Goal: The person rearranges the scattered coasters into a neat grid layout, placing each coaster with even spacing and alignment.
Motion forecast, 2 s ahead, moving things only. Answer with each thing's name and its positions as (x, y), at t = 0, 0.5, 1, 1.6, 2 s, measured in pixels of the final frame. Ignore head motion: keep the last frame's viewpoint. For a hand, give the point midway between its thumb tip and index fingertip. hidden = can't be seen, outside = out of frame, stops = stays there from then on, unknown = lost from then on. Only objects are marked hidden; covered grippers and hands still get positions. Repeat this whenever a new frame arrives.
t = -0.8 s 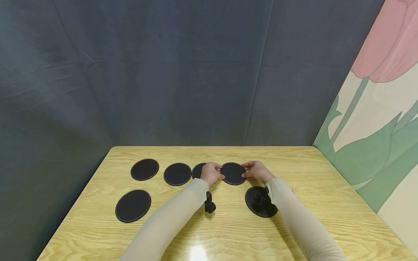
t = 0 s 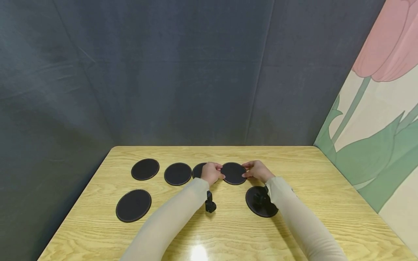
left hand: (229, 172) (229, 171) (231, 168) (229, 161) (215, 152)
right hand: (247, 172) (247, 171) (247, 164) (242, 157) (236, 153)

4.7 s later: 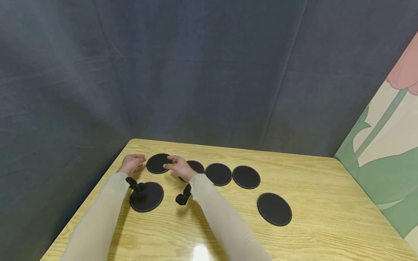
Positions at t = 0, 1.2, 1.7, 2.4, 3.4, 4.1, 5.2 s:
round black coaster: (159, 163) (159, 164) (160, 163) (165, 159) (175, 162) (182, 174) (187, 187)
left hand: (149, 157) (153, 159) (153, 159) (157, 157) (166, 159) (174, 171) (178, 184)
right hand: (170, 161) (167, 163) (173, 162) (181, 158) (193, 160) (201, 171) (204, 185)

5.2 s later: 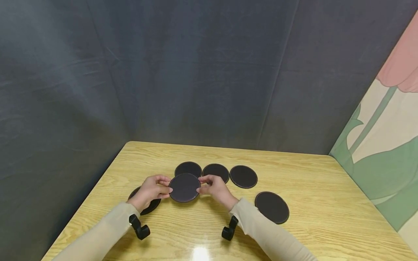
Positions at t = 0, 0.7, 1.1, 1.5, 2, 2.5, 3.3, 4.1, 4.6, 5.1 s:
round black coaster: (185, 188) (184, 193) (183, 196) stops
left hand: (176, 185) (175, 191) (175, 193) (174, 194) (175, 195) (175, 196) (175, 196) (174, 197) (176, 195) (178, 186)
right hand: (202, 185) (201, 192) (200, 194) (200, 197) (200, 197) (200, 197) (200, 197) (200, 198) (199, 196) (203, 189)

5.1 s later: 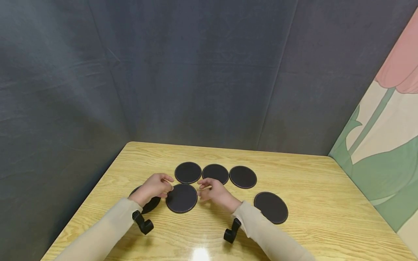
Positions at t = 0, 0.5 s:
left hand: (178, 186) (192, 171)
right hand: (203, 189) (217, 174)

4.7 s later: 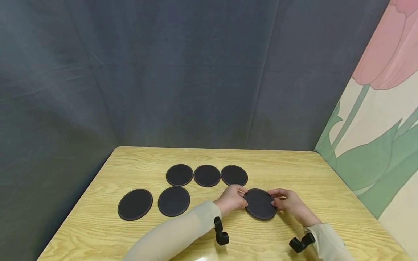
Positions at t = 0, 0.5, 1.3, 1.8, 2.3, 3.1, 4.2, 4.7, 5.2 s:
round black coaster: (260, 204) (255, 199) (245, 193) (234, 189) (223, 187) (211, 191) (208, 198) stops
left hand: (253, 199) (249, 193) (238, 186) (227, 184) (215, 182) (203, 185) (202, 193) stops
right hand: (275, 198) (271, 194) (260, 186) (250, 183) (239, 183) (229, 186) (226, 194) stops

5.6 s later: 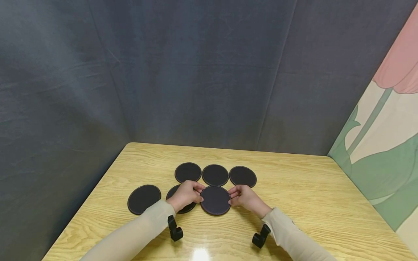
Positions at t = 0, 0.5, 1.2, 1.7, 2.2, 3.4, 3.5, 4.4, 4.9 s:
left hand: (209, 195) (210, 196) (210, 196) (210, 196) (210, 196) (188, 170) (185, 169) (149, 177) (137, 186)
right hand: (234, 200) (234, 200) (234, 200) (234, 200) (234, 200) (218, 175) (215, 172) (177, 169) (165, 181)

